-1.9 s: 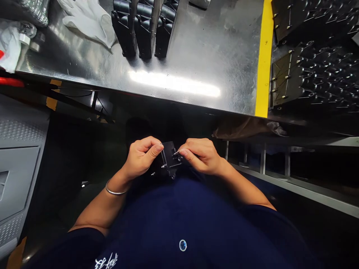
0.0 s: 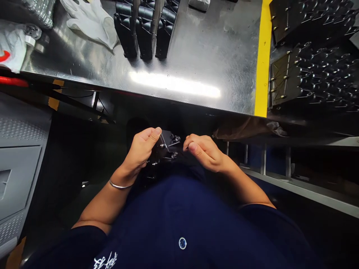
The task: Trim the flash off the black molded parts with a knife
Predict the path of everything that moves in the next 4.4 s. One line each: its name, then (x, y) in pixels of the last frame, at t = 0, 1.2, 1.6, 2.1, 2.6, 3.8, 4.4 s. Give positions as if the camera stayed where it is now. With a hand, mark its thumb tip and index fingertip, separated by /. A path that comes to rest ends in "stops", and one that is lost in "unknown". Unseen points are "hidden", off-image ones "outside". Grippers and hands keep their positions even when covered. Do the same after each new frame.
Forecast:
black molded plastic housing: (164, 149) (161, 150) (163, 148) (167, 149) (168, 124) (178, 12) (178, 12)
black molded plastic housing: (281, 21) (281, 21) (281, 21) (281, 21) (281, 21) (300, 8) (173, 109)
slim metal trimming knife: hidden (172, 144) (175, 146) (177, 152) hidden (306, 11) (197, 116)
left hand: (164, 128)/(161, 142) (161, 126)/(157, 140) (160, 129)/(158, 140) (161, 134)/(158, 143) (150, 109)/(153, 108) (175, 125)/(173, 126) (173, 116)/(168, 106)
right hand: (187, 147)/(185, 155) (176, 145)/(176, 150) (179, 148)/(179, 155) (180, 171)/(184, 160) (176, 140)/(179, 117) (275, 36)/(301, 22) (186, 115)/(189, 114)

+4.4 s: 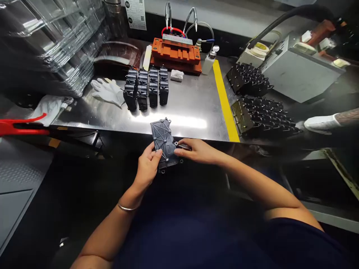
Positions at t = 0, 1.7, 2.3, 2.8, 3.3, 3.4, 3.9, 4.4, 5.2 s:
black molded plastic housing: (165, 143) (164, 154) (165, 154) (164, 152) (163, 149) (163, 148) (164, 148) (164, 148) (157, 180)
slim metal trimming knife: (184, 146) (198, 141) (198, 139) (198, 135) (197, 136) (196, 139) (195, 142) (195, 142) (187, 157)
left hand: (165, 149)/(162, 140) (159, 162)/(158, 152) stops
right hand: (175, 147)/(178, 145) (178, 144)/(182, 147) (178, 145)/(183, 147) (177, 143)/(183, 145) (175, 140)/(181, 142) (175, 139)/(181, 142) (177, 137)/(181, 141) (177, 139)/(181, 143) (178, 165)/(178, 166)

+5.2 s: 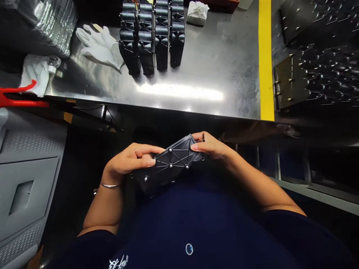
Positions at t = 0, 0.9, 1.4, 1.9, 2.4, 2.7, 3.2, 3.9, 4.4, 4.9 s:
black molded plastic housing: (167, 164) (150, 144) (153, 150) (144, 152) (132, 131) (123, 142) (89, 145) (119, 138) (148, 137) (166, 152)
slim metal trimming knife: (203, 138) (185, 143) (174, 145) (194, 143) (175, 137) (169, 142) (184, 142) (181, 142) (174, 166) (186, 135)
left hand: (150, 155)/(159, 147) (160, 143)/(149, 136) (152, 150)/(146, 143) (156, 155)/(148, 141) (148, 132)/(145, 125) (153, 139)/(128, 131) (133, 139)/(109, 130) (145, 145)/(126, 132) (145, 135)/(150, 134) (165, 153)/(166, 138)
right hand: (191, 148)/(190, 148) (185, 147)/(177, 141) (173, 147)/(172, 150) (183, 147)/(183, 134) (171, 142)/(173, 133) (169, 146)/(170, 147) (182, 142)/(182, 145) (175, 143)/(174, 141) (173, 172)/(173, 168) (180, 136)/(181, 136)

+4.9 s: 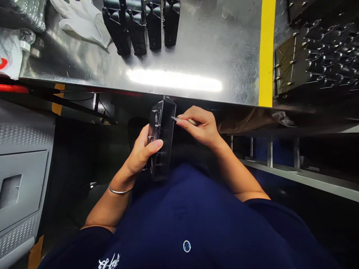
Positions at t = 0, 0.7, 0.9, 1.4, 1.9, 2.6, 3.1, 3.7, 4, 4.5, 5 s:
black molded plastic housing: (162, 139) (152, 162) (154, 166) (163, 152) (162, 138) (168, 136) (166, 137) (169, 145) (170, 150) (167, 147) (168, 152)
slim metal trimming knife: (183, 120) (211, 121) (209, 118) (183, 115) (194, 115) (196, 136) (198, 135) (211, 132) (193, 140) (195, 143) (201, 139)
left hand: (161, 139)/(162, 125) (151, 155)/(166, 155) (153, 159)/(166, 163) (161, 150)/(169, 137) (162, 136)/(159, 128) (166, 148)/(151, 130) (166, 149)/(157, 132) (161, 151)/(162, 135) (158, 154)/(163, 139) (160, 156)/(161, 138) (160, 154)/(164, 150)
right hand: (176, 122)/(177, 122) (196, 139)/(193, 136) (192, 138)/(189, 135) (186, 118)/(181, 124) (190, 123)/(185, 121) (184, 142)/(195, 139) (193, 140)/(195, 139) (192, 133)/(195, 139) (190, 143)/(198, 149) (187, 167)/(192, 146) (183, 171)/(194, 151)

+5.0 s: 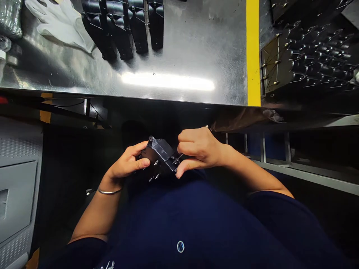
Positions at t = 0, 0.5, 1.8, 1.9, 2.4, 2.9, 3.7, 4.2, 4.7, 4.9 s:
black molded plastic housing: (160, 158) (158, 155) (149, 137) (150, 138) (149, 142) (149, 150) (148, 146) (148, 145) (160, 148) (162, 127)
slim metal trimming knife: (191, 143) (192, 139) (175, 129) (174, 129) (179, 128) (172, 129) (180, 155) (178, 151) (206, 130) (207, 130)
left hand: (151, 161)/(156, 156) (152, 153)/(160, 142) (144, 135)/(148, 134) (146, 135)/(149, 134) (146, 139)/(146, 140) (148, 150)/(150, 147) (149, 151)/(152, 145) (145, 144)/(151, 144) (145, 146)/(154, 151) (134, 134)/(143, 144)
right hand: (174, 178)/(185, 155) (172, 164)/(185, 149) (179, 131)/(170, 127) (176, 133)/(173, 131) (181, 130)/(181, 134) (177, 132)/(177, 138) (171, 171)/(183, 159) (173, 162)/(185, 158) (187, 144)/(183, 122) (190, 128)/(191, 116)

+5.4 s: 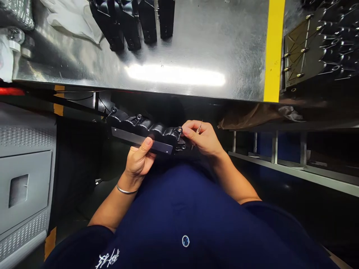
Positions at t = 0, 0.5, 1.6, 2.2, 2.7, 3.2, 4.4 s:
black molded plastic housing: (146, 133) (150, 136) (152, 138) (159, 144) (161, 144) (171, 150) (157, 136)
slim metal trimming knife: (198, 132) (209, 119) (181, 145) (181, 133) (200, 128) (200, 161) (178, 127)
left hand: (152, 136)/(150, 137) (153, 138)/(147, 139) (151, 135)/(153, 129) (150, 139)/(151, 137) (150, 139)/(154, 137) (160, 144)/(165, 141) (150, 132)/(153, 132)
right hand: (183, 129)/(183, 135) (198, 119)/(204, 122) (171, 156)/(186, 146) (183, 132)/(185, 137) (180, 133)/(189, 137) (202, 167)/(213, 166) (180, 129)/(179, 134)

